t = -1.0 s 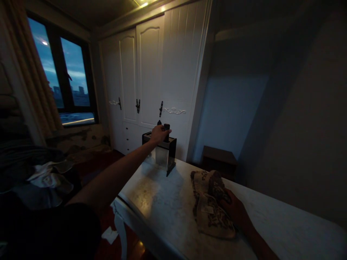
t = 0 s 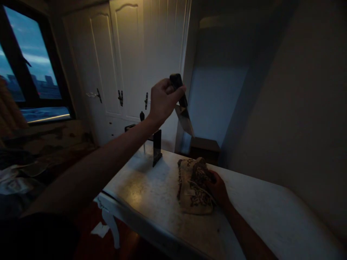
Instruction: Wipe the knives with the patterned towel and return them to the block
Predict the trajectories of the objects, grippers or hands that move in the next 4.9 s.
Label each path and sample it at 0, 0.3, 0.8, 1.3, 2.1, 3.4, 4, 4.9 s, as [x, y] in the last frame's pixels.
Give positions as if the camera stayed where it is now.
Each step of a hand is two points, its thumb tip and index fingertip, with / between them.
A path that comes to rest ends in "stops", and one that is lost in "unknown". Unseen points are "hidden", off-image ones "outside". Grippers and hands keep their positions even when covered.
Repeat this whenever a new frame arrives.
steel cleaver with black handle: [183, 112] [196, 144] [199, 163] [204, 172] [196, 160] [201, 166] [200, 169] [203, 168]
patterned towel: [194, 186] [197, 188] [202, 186] [203, 190] [208, 185] [211, 191] [203, 194] [199, 197]
left hand: [184, 88]/[181, 88] [198, 139]/[192, 132] [200, 175]/[198, 169] [192, 188]/[195, 185] [192, 179]/[192, 179] [193, 183]/[193, 181] [194, 186]/[195, 180] [193, 187]/[192, 183]
right hand: [205, 178]/[206, 170] [209, 175]/[207, 173] [215, 170]/[211, 170] [213, 173]/[214, 172] [222, 169]/[221, 169] [234, 176]/[239, 166] [215, 183]/[206, 165] [204, 188]/[194, 171]

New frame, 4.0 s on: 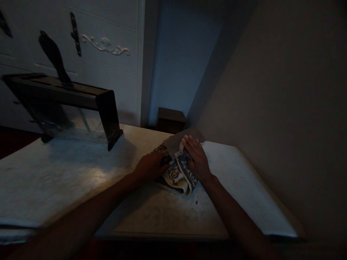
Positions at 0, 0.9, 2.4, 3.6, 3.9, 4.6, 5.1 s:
steel cleaver with black handle: [175, 145] [179, 144] [176, 149] [175, 151] [176, 152] [177, 151] [177, 148]
left hand: [168, 164]/[168, 157] [167, 166]/[165, 161] [168, 169]/[163, 165] [169, 169]/[164, 166] [168, 170]/[164, 166] [167, 169]/[163, 164] [165, 166]/[165, 160]
right hand: [190, 157]/[183, 140] [180, 164]/[168, 150] [183, 149]/[185, 137] [177, 150]/[178, 136] [188, 144]/[189, 133] [203, 139]/[197, 138] [210, 139]/[203, 140]

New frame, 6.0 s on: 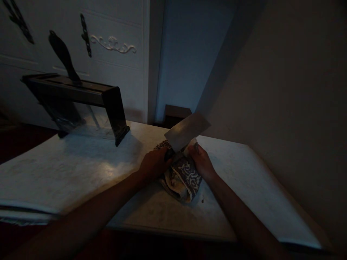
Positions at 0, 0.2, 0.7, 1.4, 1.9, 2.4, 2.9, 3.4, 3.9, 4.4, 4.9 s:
steel cleaver with black handle: [181, 136] [180, 134] [175, 135] [193, 141] [191, 141] [190, 141] [186, 142] [181, 138] [179, 127] [177, 136] [186, 139]
patterned towel: [183, 175] [180, 178] [181, 174] [179, 177] [179, 179] [179, 179] [180, 179] [184, 175] [186, 167] [190, 165] [180, 178]
left hand: [170, 158]/[167, 155] [171, 157]/[167, 154] [170, 155]/[167, 149] [171, 159]/[171, 158] [171, 159]/[171, 157] [171, 159]/[171, 158] [173, 160]/[170, 158] [171, 157]/[171, 152] [175, 151]/[168, 157] [169, 146]/[166, 154] [172, 162]/[159, 165]
right hand: [189, 145]/[185, 148] [178, 154]/[178, 155] [186, 147]/[183, 152] [185, 149]/[181, 143] [181, 154]/[173, 146] [180, 153]/[174, 146] [179, 157]/[174, 151] [190, 152]/[184, 143] [205, 141]/[205, 140] [221, 139]/[216, 141] [176, 161]/[166, 148]

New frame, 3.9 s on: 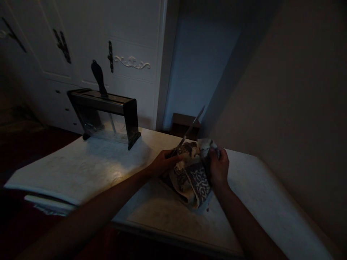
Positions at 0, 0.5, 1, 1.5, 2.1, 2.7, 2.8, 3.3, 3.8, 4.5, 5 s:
steel cleaver with black handle: [187, 134] [184, 143] [193, 146] [189, 159] [191, 159] [191, 156] [191, 154] [188, 147] [189, 144] [190, 141] [192, 139]
patterned towel: [192, 174] [196, 172] [187, 183] [191, 182] [193, 180] [193, 181] [192, 181] [187, 183] [186, 184] [184, 182] [184, 177]
left hand: [182, 157]/[176, 162] [177, 152]/[173, 159] [179, 168]/[166, 169] [177, 172]/[174, 169] [178, 172]/[173, 169] [178, 169]/[169, 169] [178, 170]/[168, 169] [178, 163]/[166, 168] [178, 162]/[166, 168] [182, 151]/[176, 165] [183, 148]/[180, 158]
right hand: [212, 149]/[211, 148] [226, 148]/[222, 150] [182, 167]/[174, 153] [196, 153]/[197, 138] [216, 146]/[211, 143] [213, 147]/[209, 147] [212, 147]/[208, 147] [200, 152]/[200, 152] [194, 156]/[195, 154] [193, 156]/[194, 154] [196, 153]/[198, 151]

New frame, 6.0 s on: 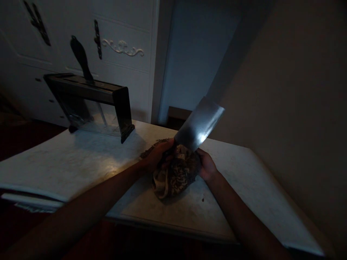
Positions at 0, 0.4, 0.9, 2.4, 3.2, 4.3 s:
steel cleaver with black handle: [193, 132] [198, 141] [186, 129] [197, 129] [200, 139] [203, 136]
patterned towel: [176, 172] [175, 173] [176, 172] [165, 156] [177, 169] [176, 168]
left hand: [175, 139]/[175, 152] [177, 143]/[178, 158] [171, 136]/[173, 150] [184, 157]/[186, 144] [182, 148]/[182, 148] [184, 156]/[182, 161]
right hand: [191, 147]/[186, 147] [191, 150]/[186, 151] [193, 145]/[190, 146] [182, 148]/[181, 143] [200, 137]/[197, 147] [202, 138]/[198, 149]

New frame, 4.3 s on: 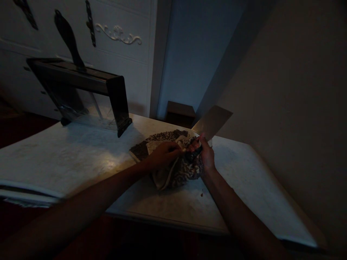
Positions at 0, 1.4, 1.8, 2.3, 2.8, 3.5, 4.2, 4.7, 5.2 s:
steel cleaver with black handle: [204, 131] [199, 127] [199, 127] [194, 133] [198, 131] [201, 129] [196, 132] [183, 141] [144, 127]
patterned towel: [175, 163] [171, 163] [172, 165] [173, 164] [172, 166] [167, 161] stops
left hand: [184, 151]/[181, 156] [188, 160]/[181, 148] [183, 154]/[178, 151] [183, 146]/[179, 153] [186, 157]/[181, 158] [180, 159]/[179, 152] [177, 152]/[175, 143] [169, 152]/[164, 145] [84, 84]/[84, 98]
right hand: [203, 132]/[198, 144] [194, 138]/[186, 140] [192, 139]/[185, 142] [195, 136]/[182, 141] [191, 138]/[185, 141] [184, 142]/[183, 139] unknown

